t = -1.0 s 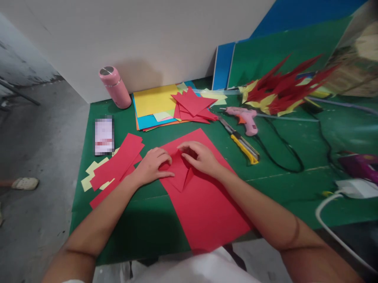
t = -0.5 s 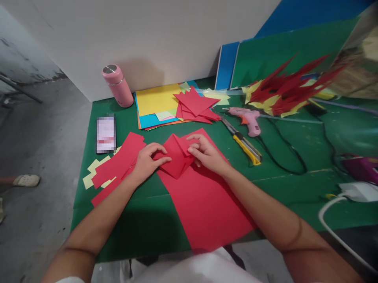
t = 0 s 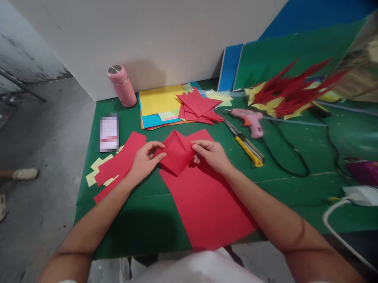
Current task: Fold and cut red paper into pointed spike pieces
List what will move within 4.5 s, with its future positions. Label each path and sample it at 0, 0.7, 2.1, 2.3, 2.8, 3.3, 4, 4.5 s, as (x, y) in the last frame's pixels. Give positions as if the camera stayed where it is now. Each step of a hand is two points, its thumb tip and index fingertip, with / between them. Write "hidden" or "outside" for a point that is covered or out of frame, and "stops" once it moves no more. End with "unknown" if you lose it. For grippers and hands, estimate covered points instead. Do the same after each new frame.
left hand: (165, 152)/(163, 147) (162, 148)/(155, 145) (163, 156)/(168, 155) (163, 156)/(168, 157) (165, 159)/(175, 158) (175, 162)/(173, 154) (178, 182)/(175, 159) (173, 170)/(168, 168)
right hand: (193, 145)/(187, 145) (191, 147)/(190, 147) (192, 150)/(184, 140) (191, 152)/(182, 143) (190, 150)/(179, 144) (186, 152)/(175, 139) (192, 151)/(177, 144) (191, 168)/(190, 166)

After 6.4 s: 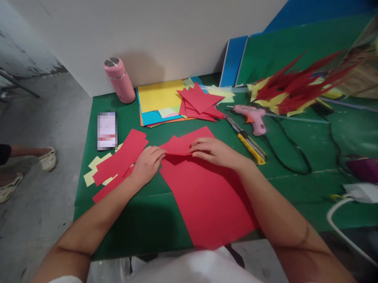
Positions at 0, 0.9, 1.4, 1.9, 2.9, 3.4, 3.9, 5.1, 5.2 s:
small folded red paper: (177, 149) (175, 147) (175, 147) (174, 147) (176, 148) (177, 158) (175, 151) (175, 144) (174, 142)
left hand: (165, 154)/(167, 154) (162, 153)/(164, 154) (160, 153)/(167, 154) (160, 153)/(166, 153) (162, 155)/(170, 155) (176, 157)/(179, 156) (168, 147)/(166, 147) (175, 152)/(172, 136) (172, 150)/(170, 133)
right hand: (192, 154)/(189, 156) (186, 146)/(189, 146) (183, 148)/(180, 141) (183, 148)/(180, 141) (183, 150)/(177, 140) (179, 151)/(181, 153) (188, 141)/(190, 147) (183, 147)/(181, 157) (179, 151)/(179, 162)

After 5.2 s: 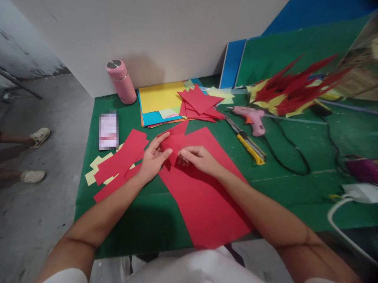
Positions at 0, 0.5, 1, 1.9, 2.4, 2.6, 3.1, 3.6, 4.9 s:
small folded red paper: (174, 142) (173, 140) (162, 134) (171, 140) (175, 151) (176, 148) (177, 150) (178, 149) (175, 152)
left hand: (172, 150)/(170, 133) (174, 150)/(167, 129) (169, 146)/(155, 123) (174, 150)/(165, 129) (167, 163)/(177, 150) (165, 157)/(172, 152) (172, 157)/(179, 160) (170, 155)/(178, 153) (166, 151)/(168, 154)
right hand: (179, 150)/(179, 162) (173, 160)/(177, 169) (174, 160)/(180, 171) (175, 166)/(174, 174) (187, 146)/(181, 144) (187, 147)/(180, 142) (186, 150)/(179, 143) (185, 145)/(179, 140) (183, 150)/(179, 153)

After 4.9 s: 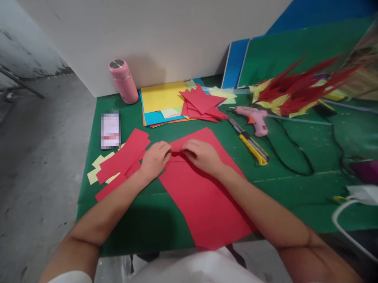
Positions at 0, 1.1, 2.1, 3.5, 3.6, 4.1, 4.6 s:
left hand: (168, 150)/(170, 154) (166, 153)/(169, 155) (165, 155)/(168, 159) (169, 167)/(175, 161) (168, 167)/(174, 162) (167, 166)/(178, 158) (162, 141)/(170, 144)
right hand: (185, 150)/(181, 153) (186, 153)/(181, 155) (186, 152)/(184, 155) (183, 156)/(171, 153) (182, 156)/(169, 153) (193, 150)/(183, 152) (179, 160)/(173, 156)

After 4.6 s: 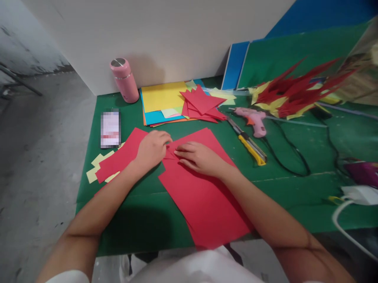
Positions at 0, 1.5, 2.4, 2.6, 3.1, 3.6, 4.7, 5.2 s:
small folded red paper: (172, 153) (178, 130) (179, 121) (182, 122) (191, 125) stops
pile of red paper triangles: (202, 107) (202, 107) (202, 107) (202, 107) (202, 107) (202, 107) (195, 103) (194, 103)
left hand: (162, 141)/(170, 144) (166, 120)/(165, 116) (159, 115)/(166, 114) (160, 117)/(172, 114) (164, 129)/(171, 127) (181, 172)/(183, 148) (186, 173)/(185, 156) (185, 171)/(184, 155)
right hand: (179, 160)/(173, 156) (177, 145)/(177, 136) (176, 130)/(179, 127) (178, 129)/(181, 121) (189, 134)/(188, 129) (196, 127)/(193, 120) (190, 118)/(190, 103) (201, 120)/(191, 101)

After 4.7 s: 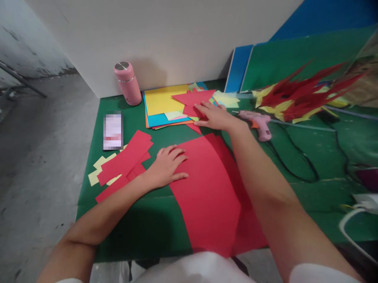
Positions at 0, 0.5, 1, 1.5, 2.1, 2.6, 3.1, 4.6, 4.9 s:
pile of red paper triangles: (198, 105) (197, 105) (196, 106) (194, 112) (192, 118) (193, 121) (198, 120) stops
creased red paper triangle: hidden hidden hidden (193, 109) (191, 116) (191, 111) (169, 145) (181, 154) (183, 157)
left hand: (189, 176)/(188, 159) (188, 175)/(187, 158) (187, 174)/(187, 158) (187, 173)/(187, 159) (187, 169)/(187, 160) (182, 164)/(188, 159) (170, 138)/(171, 129) (173, 151)/(167, 147) (179, 158)/(177, 149)
right hand: (193, 121)/(193, 106) (204, 123)/(194, 103) (203, 121)/(193, 107) (210, 119)/(195, 111) (197, 126)/(198, 113) (200, 116)/(193, 118) (180, 154)/(190, 157) (194, 163)/(182, 163) (191, 159)/(189, 159)

